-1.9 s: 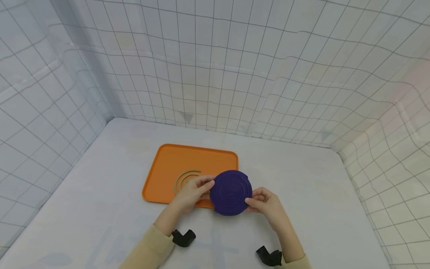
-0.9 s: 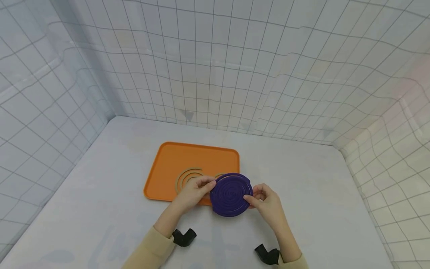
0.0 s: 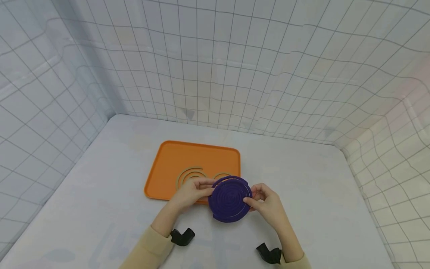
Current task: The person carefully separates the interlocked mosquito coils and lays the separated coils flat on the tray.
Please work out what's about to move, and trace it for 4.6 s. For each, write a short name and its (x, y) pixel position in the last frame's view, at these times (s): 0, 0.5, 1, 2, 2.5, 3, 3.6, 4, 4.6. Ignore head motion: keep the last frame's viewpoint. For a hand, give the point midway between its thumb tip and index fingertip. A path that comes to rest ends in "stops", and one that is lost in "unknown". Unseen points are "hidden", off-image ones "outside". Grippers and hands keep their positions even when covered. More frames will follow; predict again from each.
purple spiral mosquito coil: (230, 200) (230, 201) (230, 205) (231, 211) (232, 209) stops
left hand: (210, 187) (211, 189) (217, 196) (223, 200) (219, 204) (218, 204) (219, 205) (221, 202) (222, 199)
right hand: (239, 197) (238, 197) (239, 199) (237, 202) (236, 201) (234, 203) (234, 202) (227, 204) (230, 203)

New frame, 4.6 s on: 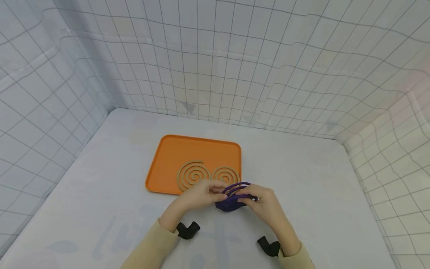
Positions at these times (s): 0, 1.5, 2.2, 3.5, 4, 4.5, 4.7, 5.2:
purple spiral mosquito coil: (232, 195) (231, 197) (230, 196) (229, 198) (226, 200) (229, 200) (228, 200) (226, 203)

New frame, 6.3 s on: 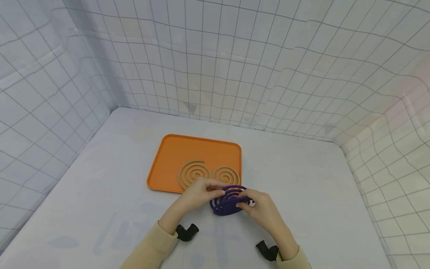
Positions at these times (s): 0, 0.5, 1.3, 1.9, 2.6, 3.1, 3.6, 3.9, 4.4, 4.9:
purple spiral mosquito coil: (228, 198) (225, 194) (206, 178) (178, 158) (174, 149) (176, 150) stops
purple spiral mosquito coil: (232, 204) (237, 198) (241, 178) (229, 167) (226, 158) (224, 157) (224, 156) (224, 155) (221, 154) (216, 155)
left hand: (220, 189) (213, 182) (186, 169) (157, 153) (153, 144) (155, 146) (155, 150) (149, 154) stops
right hand: (230, 202) (236, 199) (240, 177) (232, 165) (229, 157) (227, 155) (227, 154) (227, 153) (223, 151) (222, 154)

